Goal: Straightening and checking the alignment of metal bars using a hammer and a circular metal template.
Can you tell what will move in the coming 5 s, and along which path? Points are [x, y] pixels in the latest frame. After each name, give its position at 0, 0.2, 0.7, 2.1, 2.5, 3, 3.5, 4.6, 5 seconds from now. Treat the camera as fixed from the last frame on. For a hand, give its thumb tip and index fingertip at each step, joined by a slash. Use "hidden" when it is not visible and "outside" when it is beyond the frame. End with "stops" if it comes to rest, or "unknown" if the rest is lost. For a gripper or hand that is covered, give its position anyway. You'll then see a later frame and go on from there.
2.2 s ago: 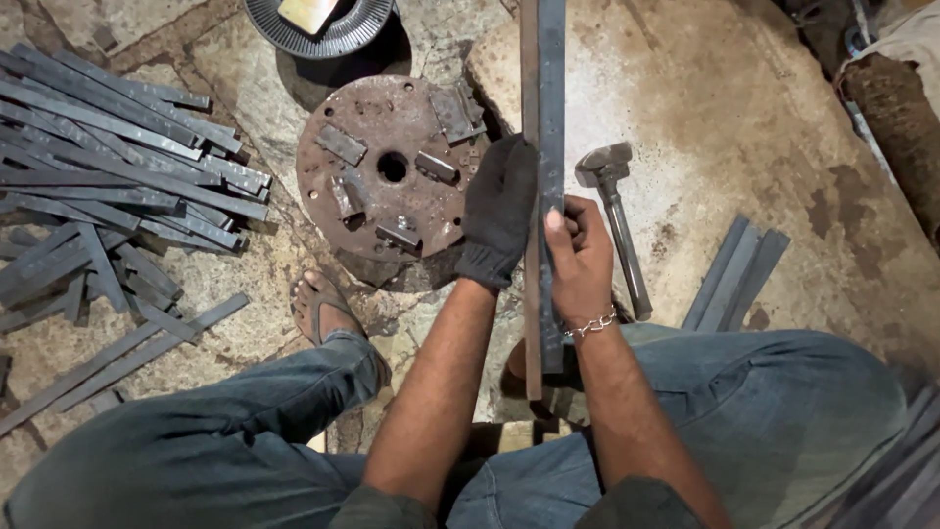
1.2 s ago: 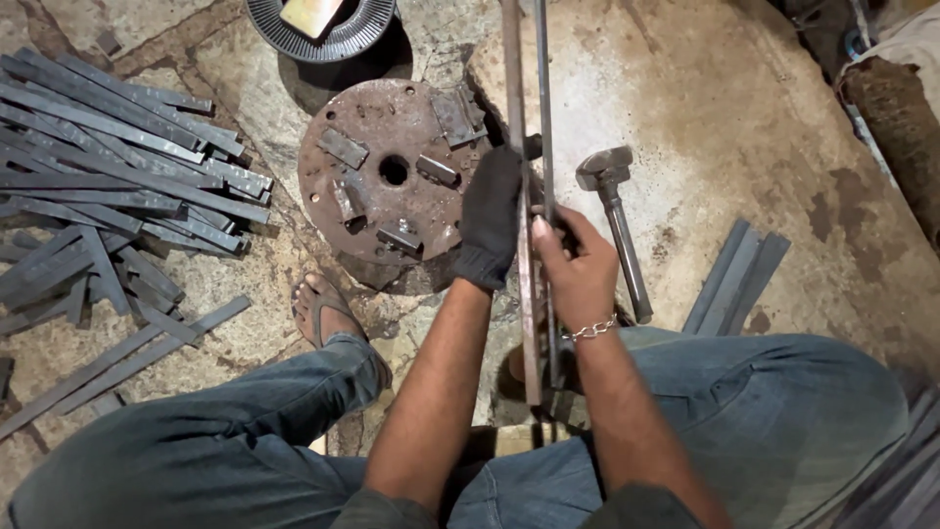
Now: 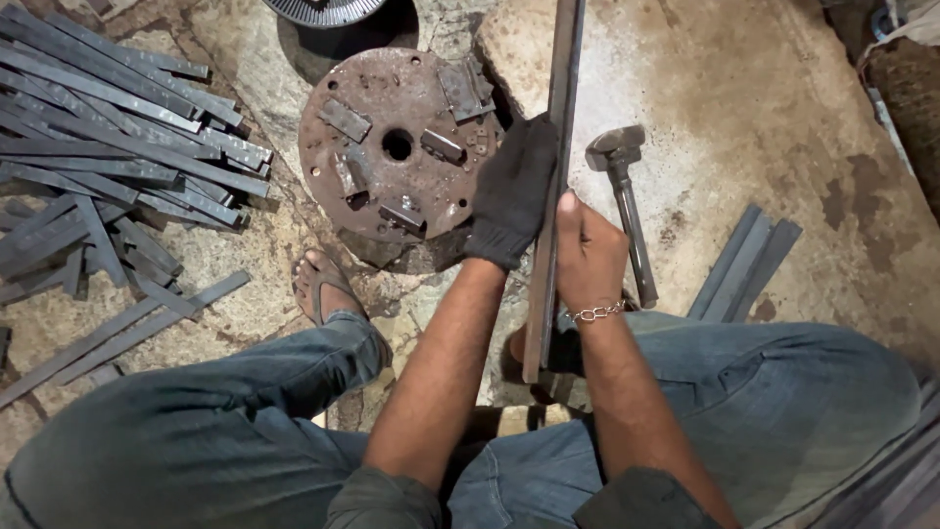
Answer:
blue-gray flat metal bar: [566, 154] [565, 158] [560, 205] [578, 133] [572, 144] [569, 180] [565, 218] [578, 165] [627, 142]
long rusty metal bar: [552, 176] [553, 176] [547, 196] [508, 231] stops
metal-handled hammer: [626, 195] [626, 195] [626, 195] [638, 144] [624, 143] [620, 152] [605, 174] [638, 201] [666, 147]
left hand: [545, 131]/[545, 119] [544, 133]/[546, 133] [556, 175]/[542, 170] [555, 215]/[558, 206] [554, 231]/[553, 228] [550, 256]/[553, 286] [544, 295]/[545, 324] [563, 236]/[570, 260] [590, 163]/[597, 202]
right hand: [567, 197]/[567, 227] [567, 199]/[566, 227] [551, 231]/[565, 212] [625, 187]/[619, 202] [615, 179]/[625, 191] [605, 183]/[614, 200] [599, 194]/[607, 219] [628, 222]/[648, 228] [624, 146]/[620, 142]

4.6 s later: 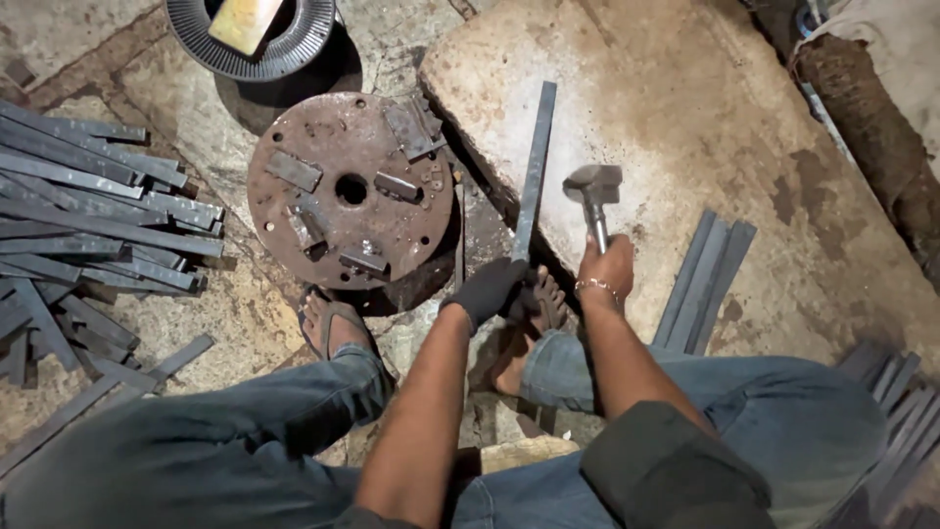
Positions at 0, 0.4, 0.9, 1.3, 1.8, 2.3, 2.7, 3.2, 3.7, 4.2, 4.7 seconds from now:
blue-gray flat metal bar: [532, 191] [575, 172] [545, 164] [545, 182] [535, 201] [535, 206] [533, 213] [522, 183] [554, 150] [557, 156] [530, 182]
metal-handled hammer: [596, 217] [612, 176] [612, 176] [599, 222] [606, 194] [581, 152] [578, 157] [572, 188] [579, 191] [583, 196] [578, 182]
left hand: [526, 264]/[535, 286] [540, 198]/[553, 233] [534, 248]/[530, 245] [530, 201]/[571, 233] [529, 275]/[524, 273] [520, 279]/[518, 275] [523, 287]/[516, 280] [507, 228]/[519, 257] [543, 154]/[565, 178] [548, 161]/[570, 187] [520, 244]/[532, 268]
right hand: [589, 238]/[609, 243] [572, 177]/[567, 173] [582, 181]/[587, 174] [590, 235]/[616, 226] [596, 238]/[599, 250] [577, 187]/[581, 213] [574, 194]/[583, 216] [563, 215]/[567, 238] [559, 252]/[551, 265] [570, 239]/[552, 237] [566, 221]/[570, 243]

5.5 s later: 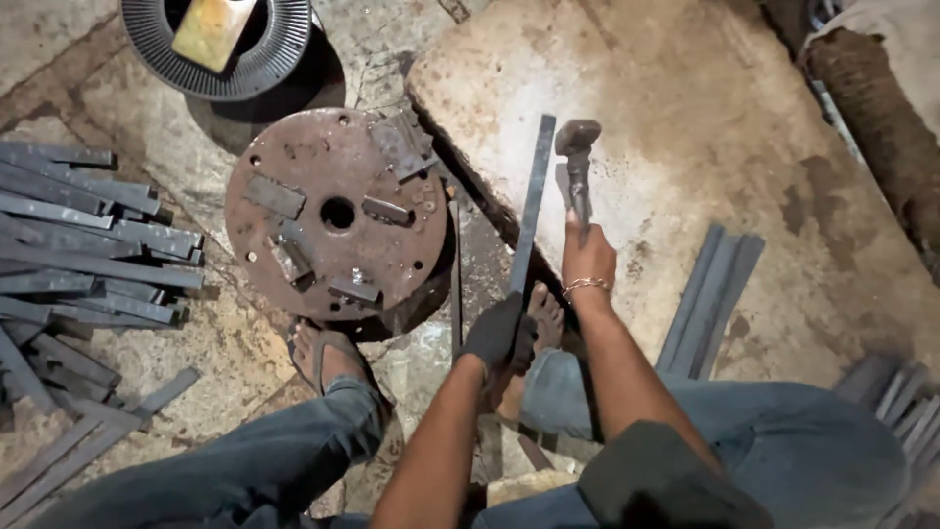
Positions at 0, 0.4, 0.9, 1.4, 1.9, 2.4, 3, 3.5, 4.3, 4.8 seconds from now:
blue-gray flat metal bar: [529, 223] [558, 214] [570, 232] [542, 182] [540, 163] [538, 170] [536, 224] [536, 196] [570, 202] [549, 159]
metal-handled hammer: [579, 179] [582, 236] [590, 242] [594, 221] [587, 199] [578, 197] [579, 200] [593, 225] [592, 241] [608, 214]
left hand: [516, 291]/[532, 326] [552, 235]/[576, 249] [560, 237]/[586, 267] [538, 280]/[528, 267] [527, 232]/[528, 229] [533, 276]/[534, 272] [525, 332]/[518, 339] [524, 289]/[518, 292] [564, 213]/[592, 241] [540, 233]/[539, 232]
right hand: [567, 218]/[579, 240] [554, 289]/[561, 290] [564, 287]/[568, 287] [572, 267]/[577, 281] [569, 249]/[582, 265] [558, 240]/[574, 247] [558, 246]/[573, 253] [575, 255]/[584, 274] [573, 288]/[582, 290] [579, 258]/[586, 274]

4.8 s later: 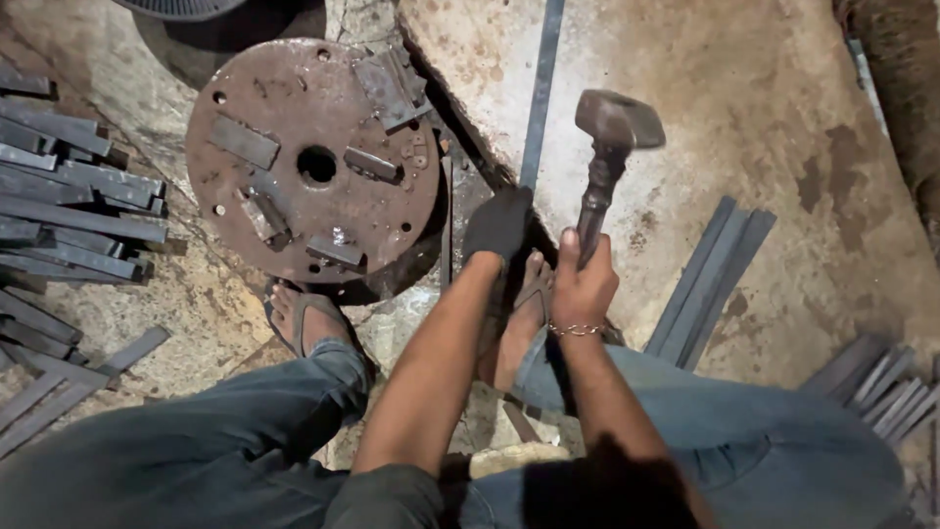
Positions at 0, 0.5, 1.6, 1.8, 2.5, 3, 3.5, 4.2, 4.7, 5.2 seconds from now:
blue-gray flat metal bar: [538, 118] [539, 118] [522, 174] [540, 162] [543, 210] [548, 166] [559, 175] [535, 215] [540, 208] [566, 162]
metal-handled hammer: [601, 184] [554, 184] [585, 197] [581, 200] [581, 159] [596, 202] [600, 204] [572, 154] [601, 163] [591, 185]
left hand: [525, 203]/[524, 201] [536, 223]/[527, 217] [490, 254]/[521, 271] [517, 228]/[547, 237] [527, 308]/[523, 327] [540, 239]/[547, 267] [544, 194]/[582, 232] [517, 298]/[525, 323] [523, 296]/[527, 324] [551, 165]/[584, 194]
right hand: [566, 233]/[573, 249] [547, 226]/[560, 237] [568, 227]/[575, 245] [563, 231]/[569, 253] [561, 206]/[577, 222] [575, 228]/[571, 248] [571, 237]/[561, 257] [559, 194]/[569, 214] [580, 195]/[587, 218] [573, 221]/[561, 226]

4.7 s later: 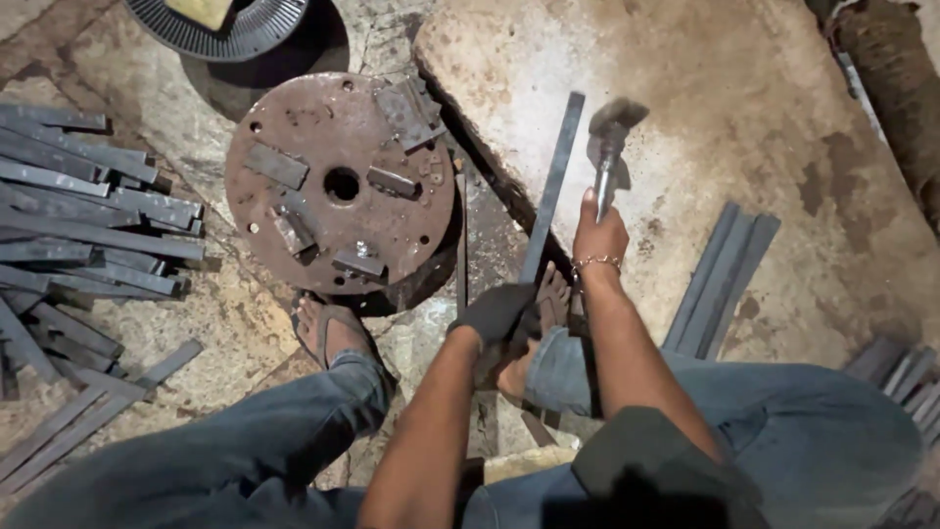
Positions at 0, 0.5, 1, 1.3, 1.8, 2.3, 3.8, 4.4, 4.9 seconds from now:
blue-gray flat metal bar: [549, 203] [573, 154] [579, 154] [545, 165] [540, 207] [548, 178] [518, 214] [536, 193] [546, 182]
metal-handled hammer: [608, 159] [616, 185] [615, 192] [624, 192] [585, 139] [602, 158] [607, 205] [631, 229] [631, 229]
left hand: [534, 289]/[539, 317] [559, 157]/[591, 184] [565, 168]/[593, 196] [532, 247]/[532, 269] [519, 309]/[516, 328] [532, 263]/[533, 291] [508, 297]/[508, 323] [544, 238]/[545, 270] [491, 239]/[496, 255]
right hand: [588, 191]/[595, 215] [582, 217]/[571, 223] [562, 242]/[560, 231] [575, 227]/[583, 239] [569, 191]/[584, 209] [585, 206]/[591, 222] [547, 207]/[564, 222] [554, 214]/[542, 173] [554, 168]/[565, 171]

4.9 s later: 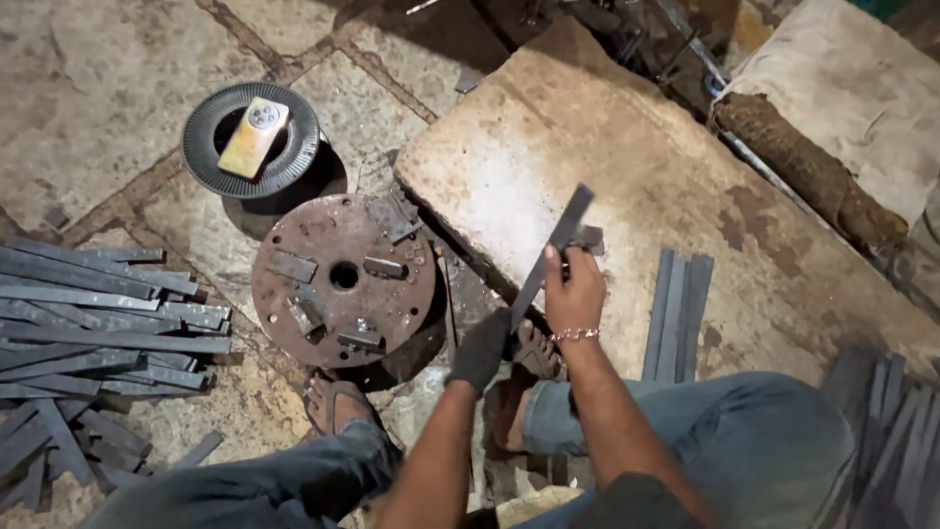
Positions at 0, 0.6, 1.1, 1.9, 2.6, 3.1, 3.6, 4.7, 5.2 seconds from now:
blue-gray flat metal bar: [546, 262] [526, 248] [522, 253] [517, 260] [524, 239] [516, 274] [516, 291] [540, 271] [533, 249]
metal-handled hammer: [587, 247] [584, 276] [596, 279] [552, 200] [536, 243] [540, 220] [572, 250] [587, 284] [596, 272]
left hand: [505, 312]/[510, 328] [514, 272]/[549, 295] [498, 271]/[534, 282] [510, 330]/[508, 338] [518, 292]/[516, 291] [507, 347]/[511, 368] [513, 373]/[505, 365] [540, 290]/[562, 300] [526, 317]/[532, 325]
right hand: [550, 248]/[560, 251] [565, 298]/[574, 290] [589, 324]/[611, 320] [552, 253]/[563, 264] [540, 297]/[553, 311] [540, 260]/[552, 275] [560, 285]/[577, 299] [544, 305]/[552, 290] [577, 327]/[602, 319]

